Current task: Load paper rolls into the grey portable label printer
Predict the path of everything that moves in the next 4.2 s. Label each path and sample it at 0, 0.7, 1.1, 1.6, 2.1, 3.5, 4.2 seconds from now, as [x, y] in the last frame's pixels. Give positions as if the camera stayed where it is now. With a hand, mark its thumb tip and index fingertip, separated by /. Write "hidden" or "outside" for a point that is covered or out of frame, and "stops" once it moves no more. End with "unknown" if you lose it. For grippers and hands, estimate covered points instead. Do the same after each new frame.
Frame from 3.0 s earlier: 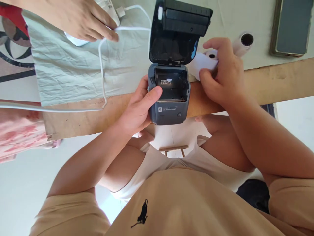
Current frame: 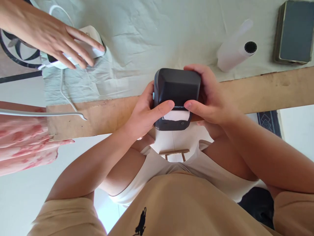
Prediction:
grey portable label printer: [176, 97] [174, 92] [178, 89] [179, 96] [175, 91] stops
thin white paper roll with wide black core: [236, 52] [236, 52] [236, 52] [236, 52] [236, 52] [236, 52] [237, 62]
thick white paper roll with narrow core: hidden hidden [178, 97] [182, 99] [239, 62] [209, 72] [209, 72]
left hand: [171, 99]/[169, 86] [153, 78]/[166, 88] [155, 73]/[174, 81] [169, 90]/[175, 93] [163, 81]/[172, 84] stops
right hand: [180, 107]/[181, 72] [180, 110]/[182, 63] [197, 87]/[205, 70] [182, 98]/[181, 90] [230, 54]/[219, 59] unknown

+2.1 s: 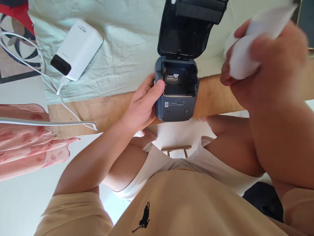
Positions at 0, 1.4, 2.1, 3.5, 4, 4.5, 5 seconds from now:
thin white paper roll with wide black core: [231, 45] [231, 45] [248, 49] [190, 73] [178, 88] [182, 93] hidden
thick white paper roll with narrow core: [253, 47] [217, 63] stops
left hand: [164, 74]/[174, 78] [166, 73]/[177, 76] [166, 73]/[176, 76] [167, 76]/[174, 78] [177, 96]/[163, 59] [176, 106]/[166, 61] [174, 87]/[173, 81]

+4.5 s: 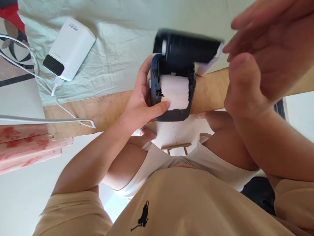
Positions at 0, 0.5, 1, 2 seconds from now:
left hand: [170, 103]/[158, 57] [167, 83]/[166, 77] [157, 67]/[167, 66] [146, 65]/[162, 81]
right hand: [228, 56]/[224, 30] [178, 91]/[204, 103] [180, 86]/[205, 105] [175, 101]/[195, 106]

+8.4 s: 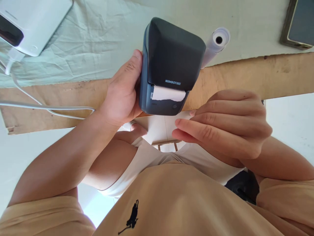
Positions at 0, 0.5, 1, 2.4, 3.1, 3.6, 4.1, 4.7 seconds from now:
thin white paper roll with wide black core: hidden hidden hidden outside [256, 14] [251, 12] stops
thick white paper roll with narrow core: [216, 45] [216, 45] [216, 45] [216, 45] [216, 45] [205, 46] [209, 57] [212, 61]
left hand: [144, 36]/[168, 52] [130, 34]/[165, 54] [133, 37]/[166, 53] [155, 58]/[164, 64] [146, 52]/[167, 63] [146, 51]/[169, 61] [152, 46]/[168, 63] [150, 43]/[170, 61]

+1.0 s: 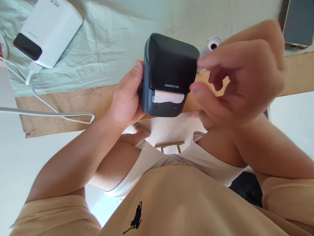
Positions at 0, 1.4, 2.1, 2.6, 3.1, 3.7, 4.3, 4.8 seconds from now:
thin white paper roll with wide black core: hidden outside [251, 18] [251, 10] stops
thick white paper roll with narrow core: [208, 53] [208, 53] [208, 53] [200, 55] [205, 63] [207, 67] [205, 68] [176, 60]
left hand: [135, 48]/[166, 59] [156, 65]/[164, 70] [147, 60]/[166, 69] [147, 59]/[169, 66] [152, 55]/[168, 69] [150, 53]/[170, 66] [151, 59]/[168, 69] [157, 63]/[164, 67]
right hand: [189, 82]/[184, 76] [278, 5]/outside [230, 30]/[240, 21] [200, 71]/[197, 30] [198, 76]/[201, 45] [196, 79]/[197, 58] [198, 77]/[195, 55] [181, 64]/[164, 44]

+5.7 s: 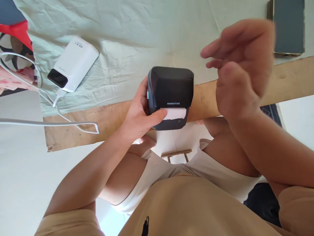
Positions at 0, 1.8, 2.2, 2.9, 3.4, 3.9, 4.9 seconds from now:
grey portable label printer: [170, 96] [172, 92] [175, 97] [169, 90] stops
thin white paper roll with wide black core: [234, 40] [234, 40] [234, 40] [234, 40] [234, 40] [227, 47] [179, 84]
thick white paper roll with narrow core: hidden hidden [178, 100] [231, 51] [206, 72] [206, 72] hidden
right hand: [215, 72]/[211, 47] [189, 98]/[197, 74] [186, 91]/[185, 88] [208, 62]/[214, 59] [203, 78]/[210, 52] [218, 62]/[226, 34] [182, 91]/[168, 82]

